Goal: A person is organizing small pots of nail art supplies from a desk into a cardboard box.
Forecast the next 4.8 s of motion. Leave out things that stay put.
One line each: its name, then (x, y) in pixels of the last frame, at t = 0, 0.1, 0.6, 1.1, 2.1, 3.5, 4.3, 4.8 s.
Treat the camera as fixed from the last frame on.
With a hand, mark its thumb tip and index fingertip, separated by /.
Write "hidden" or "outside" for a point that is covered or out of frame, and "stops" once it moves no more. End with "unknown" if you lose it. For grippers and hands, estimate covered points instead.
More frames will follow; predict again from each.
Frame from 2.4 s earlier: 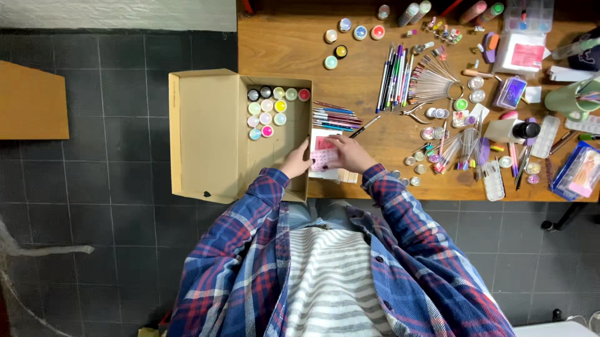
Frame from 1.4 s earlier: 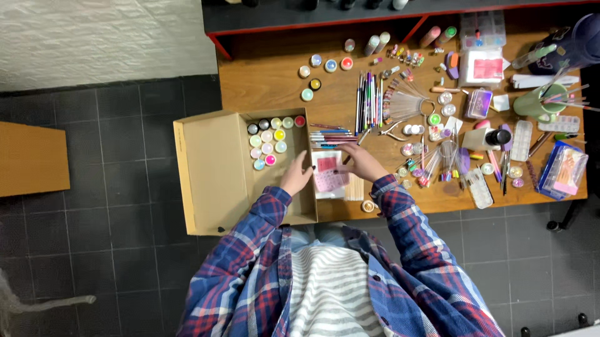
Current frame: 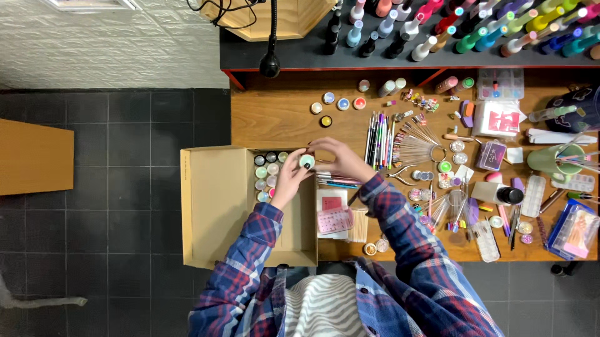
mint green pot: (307, 162) (300, 164) (279, 189) (272, 208) (270, 214) (263, 211) stops
black pot with gold center: (325, 121) (325, 121) (326, 121) (295, 167) (285, 192) stops
coral red pot: (359, 103) (359, 103) (359, 103) (359, 103) (359, 103) (359, 103) (359, 105) (322, 160)
left hand: (308, 166)/(304, 149) (303, 169)/(298, 151) (287, 194)/(278, 179) (277, 212)/(269, 200) (276, 219)/(270, 203) (297, 196)/(299, 183) (313, 172)/(314, 159) (326, 160)/(320, 147)
right hand: (312, 170)/(310, 151) (319, 150)/(316, 136) (325, 128)/(324, 114) (297, 175)/(292, 157) (271, 212)/(274, 209) (322, 156)/(322, 150) (358, 113)/(361, 99) (329, 161)/(324, 142)

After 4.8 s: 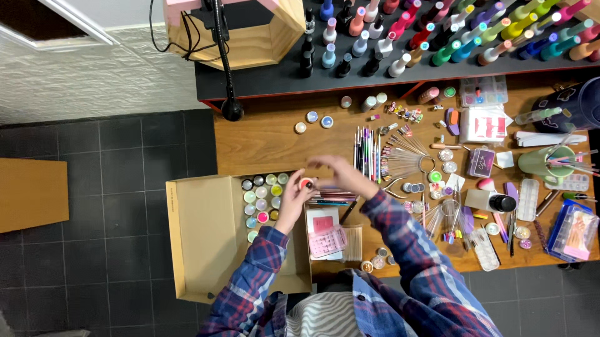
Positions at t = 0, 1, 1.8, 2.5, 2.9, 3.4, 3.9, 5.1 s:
coral red pot: (306, 183) (270, 222) (267, 252) (268, 247) (284, 222) (278, 224) stops
blue pot: (326, 122) (309, 176) (263, 237) stops
pale pink clear pot: (346, 101) (346, 101) (346, 101) (346, 101) (346, 101) (346, 101) (346, 101) (287, 180)
left hand: (309, 184)/(303, 170) (278, 230)/(274, 216) (273, 261)/(268, 247) (271, 252)/(263, 236) (274, 250)/(265, 235) (272, 239)/(270, 227) (278, 193)/(276, 180) (281, 167)/(291, 158)
right hand: (311, 186)/(305, 167) (308, 188)/(306, 168) (266, 246)/(258, 234) (270, 246)/(269, 238) (285, 223)/(284, 217) (286, 222)/(284, 212) (340, 124)/(342, 115) (313, 125)/(309, 111)

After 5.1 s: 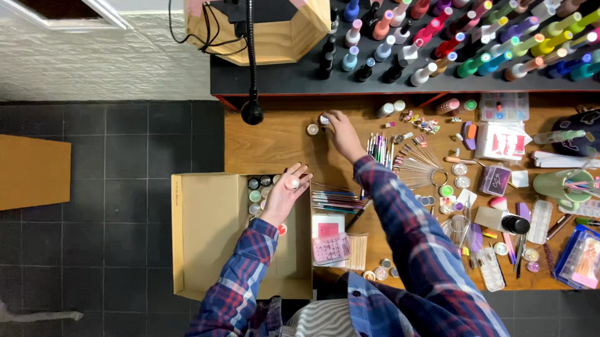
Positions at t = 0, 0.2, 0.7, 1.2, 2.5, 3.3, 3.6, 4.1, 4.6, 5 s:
lavender blue pot: (324, 120) (325, 118) (300, 177) (277, 189) (275, 235) hidden hidden (291, 215) stops
cream pot: (312, 129) (312, 129) (312, 129) (310, 129) hidden hidden hidden (296, 216) stops
pale pink clear pot: (292, 183) (287, 187) (298, 192) (276, 204) hidden hidden hidden (284, 206) (301, 194) (299, 194)
left hand: (289, 172)/(300, 164) (276, 173)/(292, 167) (297, 179)/(302, 174) (274, 195)/(275, 182) (274, 237)/(273, 231) (273, 231)/(276, 223) (269, 226)/(270, 216) (286, 215)/(284, 202) (301, 199)/(300, 186) (284, 209)/(284, 206)
right hand: (325, 131)/(322, 117) (326, 126)/(321, 114) (300, 186)/(296, 171) (308, 138)/(307, 121) (289, 221)/(289, 216) (292, 221)/(292, 207) (287, 229)/(292, 208) (301, 245)/(295, 235) (291, 245)/(285, 228) (288, 238)/(286, 219)

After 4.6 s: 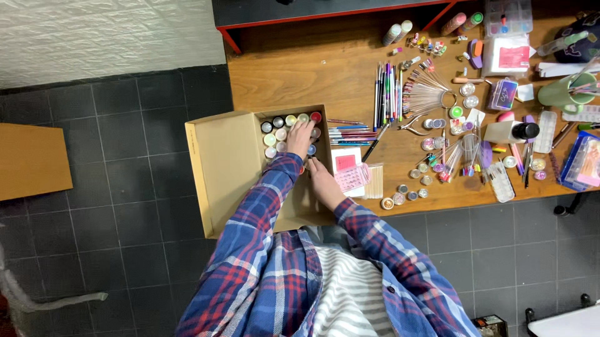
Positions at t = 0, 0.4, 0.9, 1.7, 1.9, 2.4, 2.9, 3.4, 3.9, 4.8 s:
small silver glitter jar: (423, 193) (423, 193) (423, 193) (423, 193) (423, 193) (423, 194) (424, 190) (406, 199) (398, 202) (393, 203)
small champagne glitter jar: (426, 181) (426, 181) (426, 181) (426, 181) (426, 181) (426, 181) (429, 183) (432, 185) (420, 193) (402, 198)
left hand: (317, 138)/(314, 124) (302, 147)/(302, 145) (304, 167)/(304, 144) (309, 157)/(307, 147) (314, 155)/(313, 145) (375, 193)/(378, 181) (408, 187)/(416, 181) (412, 189)/(423, 185) (408, 197)/(415, 189) (406, 198)/(407, 190)
right hand: (316, 175)/(309, 160) (310, 173)/(306, 155) (309, 173)/(308, 154) (336, 180)/(332, 167) (393, 180)/(394, 172) (430, 198)/(429, 189) (429, 199)/(428, 188) (433, 190)/(432, 181) (431, 198)/(431, 187) (414, 204)/(414, 193)

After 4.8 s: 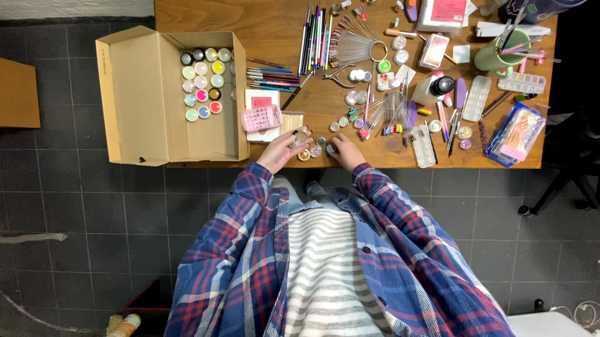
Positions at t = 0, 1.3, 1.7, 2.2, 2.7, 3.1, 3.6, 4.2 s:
small champagne glitter jar: (302, 137) (295, 131) (298, 129) (295, 126) (291, 123) (291, 124) (240, 127) (181, 132)
small dark glitter jar: (331, 148) (279, 145) (280, 143) (295, 144) (276, 140) (278, 141) (269, 143) (177, 151)
small gray glitter jar: (321, 141) (319, 142) (322, 120) hidden hidden hidden hidden hidden
small pink glitter jar: (316, 152) (316, 152) (316, 152) (316, 152) (316, 152) (317, 139) (279, 132) (221, 115)
left hand: (297, 132)/(306, 128) (278, 122)/(298, 120) (282, 120)/(301, 120) (305, 127)/(311, 122) (286, 123)/(293, 115) (285, 123)/(291, 112) (271, 122)/(275, 112) (167, 133)/(173, 123)
right hand: (330, 156)/(330, 144) (320, 144)/(315, 139) (324, 130)/(319, 120) (307, 139)/(300, 115) (318, 154)/(315, 139) (319, 149)/(314, 137) (276, 144)/(265, 125) (216, 123)/(204, 110)

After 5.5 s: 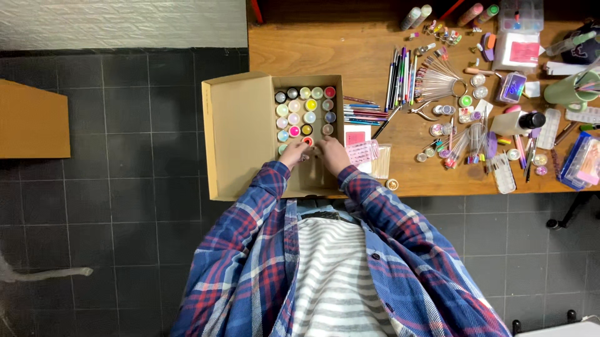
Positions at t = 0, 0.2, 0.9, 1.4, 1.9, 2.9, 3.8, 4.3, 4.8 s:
small dark glitter jar: hidden hidden hidden hidden hidden hidden (295, 155) (304, 155) (312, 155)
left hand: (312, 145)/(312, 143) (307, 145)/(305, 144) (313, 154)/(310, 151) (319, 150)/(317, 145) (307, 133)/(311, 142) (303, 140)/(304, 144) (282, 136)/(301, 144) (290, 146)/(290, 144) (326, 145)/(329, 140)
right hand: (317, 156)/(315, 146) (315, 155)/(315, 153) (334, 142)/(328, 140) (337, 142)/(335, 139) (310, 151)/(307, 144) (307, 153)/(305, 141) (296, 157)/(291, 148) (304, 159)/(301, 151) (357, 147)/(356, 134)

